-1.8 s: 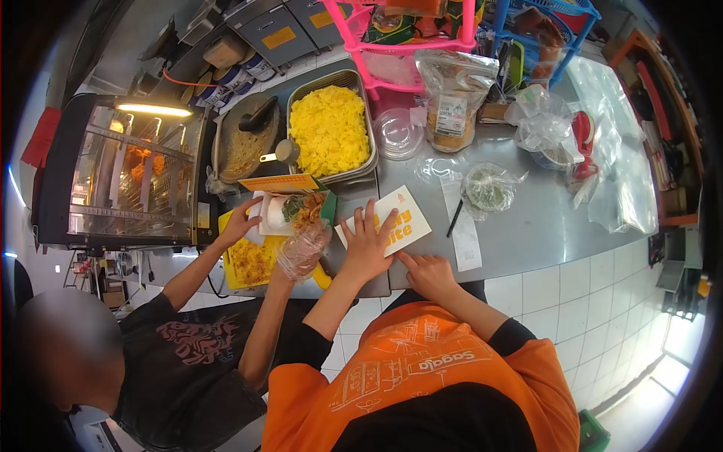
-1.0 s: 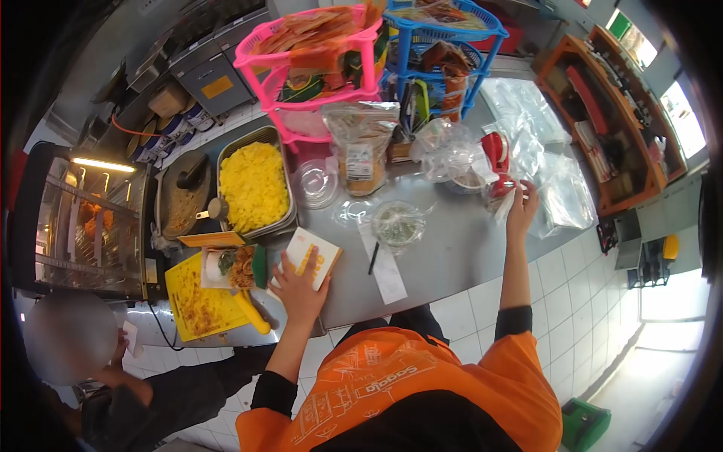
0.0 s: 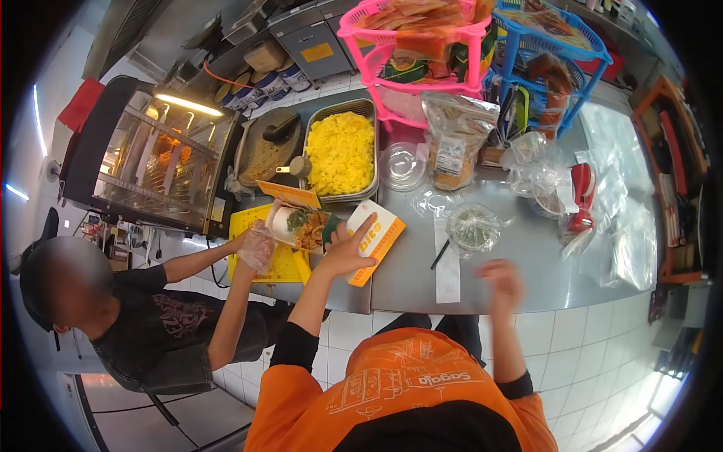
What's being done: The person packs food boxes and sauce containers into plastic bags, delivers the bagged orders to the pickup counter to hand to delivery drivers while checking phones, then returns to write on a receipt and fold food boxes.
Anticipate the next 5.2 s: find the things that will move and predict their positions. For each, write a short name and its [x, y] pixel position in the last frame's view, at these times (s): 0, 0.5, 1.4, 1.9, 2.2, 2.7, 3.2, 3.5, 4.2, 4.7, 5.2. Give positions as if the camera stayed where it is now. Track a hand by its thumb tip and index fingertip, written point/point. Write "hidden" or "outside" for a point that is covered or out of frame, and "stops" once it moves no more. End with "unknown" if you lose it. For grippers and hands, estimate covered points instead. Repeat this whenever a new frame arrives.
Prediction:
white and orange printed food box: [371, 240] [359, 253] [350, 248] [375, 254] [370, 260] stops
clear plastic carrier bag: hidden hidden hidden hidden [644, 247] [631, 241] [631, 241] [669, 237] [435, 375] [381, 350] [466, 332]
left hand: [374, 265]/[372, 217] [360, 273]/[356, 222] [344, 264]/[348, 219] [394, 283]/[378, 239] [394, 236]/[363, 215] [506, 293]/[510, 275] [508, 311]/[520, 302] [508, 320]/[515, 307] [415, 370]/[430, 354] [400, 348]/[392, 348] [464, 317]/[467, 314]
right hand: [490, 274]/[485, 279] [372, 272]/[370, 269] [356, 264]/[361, 262] [457, 330]/[450, 329] [637, 250]/[640, 247] [640, 245]/[645, 245] [641, 239]/[646, 227] [682, 217]/[683, 203] [415, 335]/[399, 323] [406, 364]/[380, 346] [466, 329]/[473, 324]

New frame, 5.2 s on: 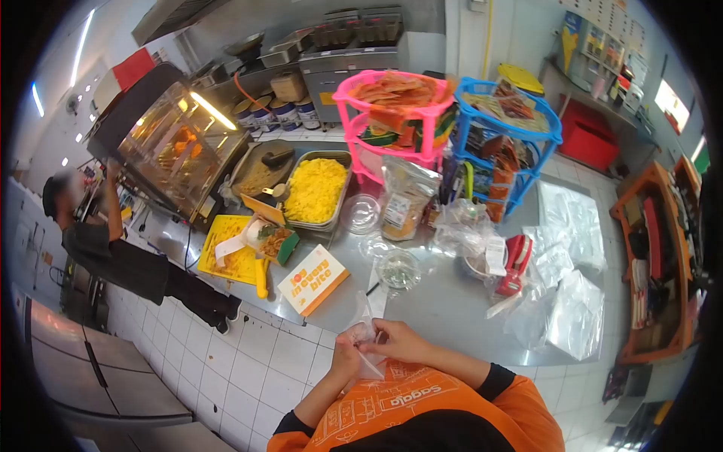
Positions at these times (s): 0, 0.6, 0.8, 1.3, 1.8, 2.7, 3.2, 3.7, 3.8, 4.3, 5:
white and orange printed food box: [313, 279] [313, 279] [313, 279] [313, 279] [313, 279] [307, 281] [309, 265] [290, 329] [298, 309] [361, 311] [340, 310]
clear plastic carrier bag: [364, 341] [411, 346] [388, 365] [430, 349] [450, 290] [247, 344] [200, 311] [233, 291] [257, 294] [340, 286] [298, 294]
left hand: [364, 328]/[371, 331] [308, 359]/[294, 356] [340, 350]/[321, 346] [416, 340]/[412, 337] [381, 365]/[381, 351] [222, 372]/[228, 366] [187, 329]/[201, 310] [172, 324]/[180, 293] [185, 307]/[195, 291] [251, 291]/[267, 273] [242, 316]/[260, 298]
right hand: [365, 339]/[374, 340] [495, 310]/[498, 300] [539, 306]/[546, 298] [607, 280]/[607, 282] [397, 319]/[385, 309] [281, 277]/[252, 256] [286, 288]/[260, 257] [292, 327]/[261, 308] [302, 314]/[270, 297] [451, 175]/[460, 179] [435, 168]/[435, 172]

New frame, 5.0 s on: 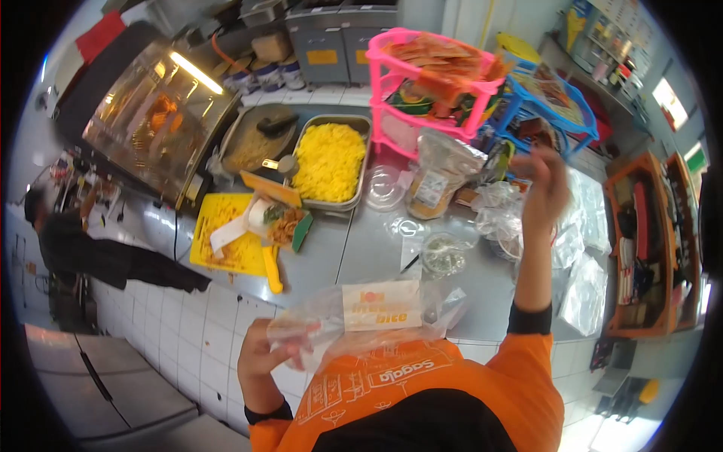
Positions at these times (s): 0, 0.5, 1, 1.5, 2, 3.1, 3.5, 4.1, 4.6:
white and orange printed food box: [382, 306] [334, 295] [338, 288] [338, 295] [362, 296] [376, 282] [355, 285] [378, 276] [342, 315]
clear plastic carrier bag: [371, 316] [334, 305] [330, 285] [325, 298] [360, 288] [353, 289] [363, 290] [373, 250] [338, 294]
left hand: [298, 354]/[312, 323] [276, 356]/[298, 331] [294, 330]/[301, 321] [261, 323]/[246, 298] [368, 311]/[360, 295] [374, 293]/[374, 261] [363, 288]/[367, 262] [358, 262]/[360, 246] [326, 300]/[325, 281]
right hand: [528, 168]/[521, 169] [354, 292]/[345, 266] [329, 266]/[337, 254] [430, 349]/[396, 308] [375, 309]/[376, 261] [336, 292]/[322, 276] [381, 296]/[381, 280] [366, 302]/[388, 291] [474, 194]/[464, 195]

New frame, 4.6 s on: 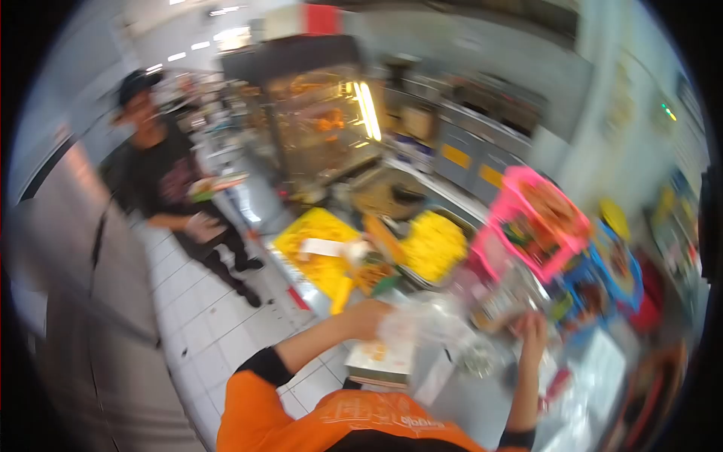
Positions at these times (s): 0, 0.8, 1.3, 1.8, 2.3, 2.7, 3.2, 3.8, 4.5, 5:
white and orange printed food box: [381, 359] [405, 356] [413, 361] [428, 358] [435, 365] [435, 360] [432, 362] [428, 371] [427, 372] [432, 362]
clear plastic carrier bag: [398, 339] [405, 356] [413, 350] [424, 379] [428, 382] [425, 381] [428, 383] [426, 354] [421, 357] [413, 373]
left hand: [385, 338]/[395, 324] [396, 355]/[406, 348] [413, 355]/[412, 349] [415, 371]/[422, 368] [420, 375]/[429, 371] [419, 375]/[426, 370] [419, 383]/[428, 373] [427, 360]/[426, 351] [421, 364]/[425, 357] [411, 373]/[413, 373]
right hand: [530, 317]/[522, 315] [547, 321]/[549, 324] [558, 310]/[559, 313] [496, 394]/[501, 392] [493, 379]/[495, 374] [446, 368]/[448, 363] [432, 378]/[435, 372] [423, 374]/[432, 360] [425, 371]/[440, 358] [429, 374]/[428, 373]

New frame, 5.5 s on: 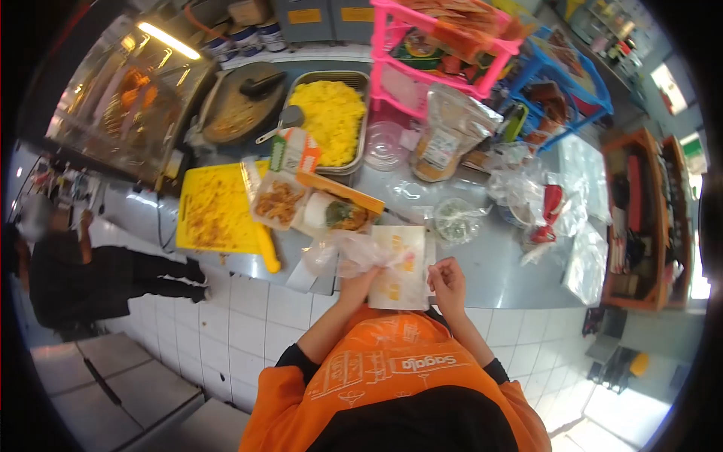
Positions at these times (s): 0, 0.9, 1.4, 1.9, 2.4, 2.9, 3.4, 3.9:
white and orange printed food box: [399, 267] [392, 261] [392, 261] [392, 261] [392, 261] [392, 261] [386, 278] [389, 303]
clear plastic carrier bag: [382, 262] [382, 249] [382, 249] [382, 249] [382, 249] [382, 249] [376, 250] [395, 287]
long white paper receipt: [430, 260] [509, 288] [542, 274] [530, 285] [499, 295] [369, 296] [375, 294] [364, 332]
strip of clear tape: hidden hidden [544, 299] [528, 306] [505, 312] [392, 288] hidden hidden
left hand: [385, 270]/[377, 256] [504, 285]/[510, 279] [541, 278]/[544, 277] [552, 260]/[545, 271] [501, 273]/[499, 269] [358, 275]/[355, 277] [359, 278]/[351, 272] [399, 295]/[396, 281]
right hand: [429, 272]/[433, 275] [567, 249]/[564, 245] [540, 321]/[542, 318] [520, 330]/[520, 327] [505, 329]/[506, 327] [423, 279]/[430, 274] [367, 254]/[385, 212] [416, 279]/[433, 266]

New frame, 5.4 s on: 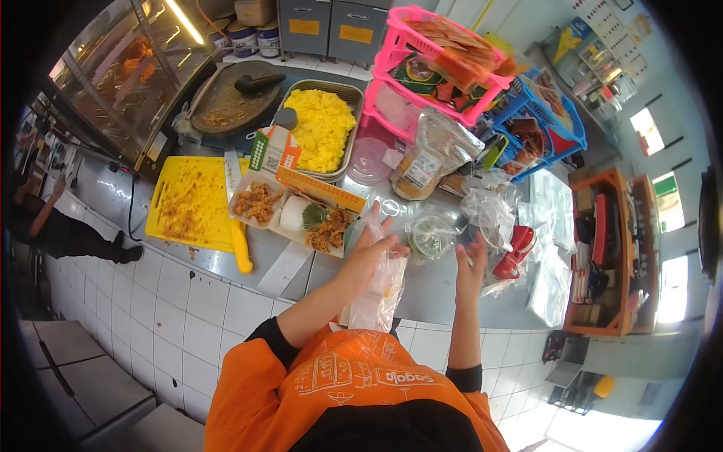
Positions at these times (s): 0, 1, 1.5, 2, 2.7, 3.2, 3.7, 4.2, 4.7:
green sauce cup in clear bag: [433, 236] [436, 266] [435, 274] [448, 316] [445, 321] [451, 318] [473, 309] [467, 277] [452, 274]
left hand: [394, 231]/[383, 212] [434, 272]/[434, 267] [445, 275]/[446, 274] [452, 303]/[452, 295] [445, 298]/[442, 292] [433, 322]/[421, 310] [458, 299]/[454, 289] [443, 280]/[454, 256] [441, 257]/[446, 252]
right hand: [460, 248]/[477, 236] [467, 267]/[492, 260] [439, 303]/[442, 299] [469, 298]/[472, 286] [453, 319]/[448, 314] [459, 311]/[460, 306] [492, 171]/[492, 170] [499, 167]/[503, 167] [491, 284]/[492, 283]

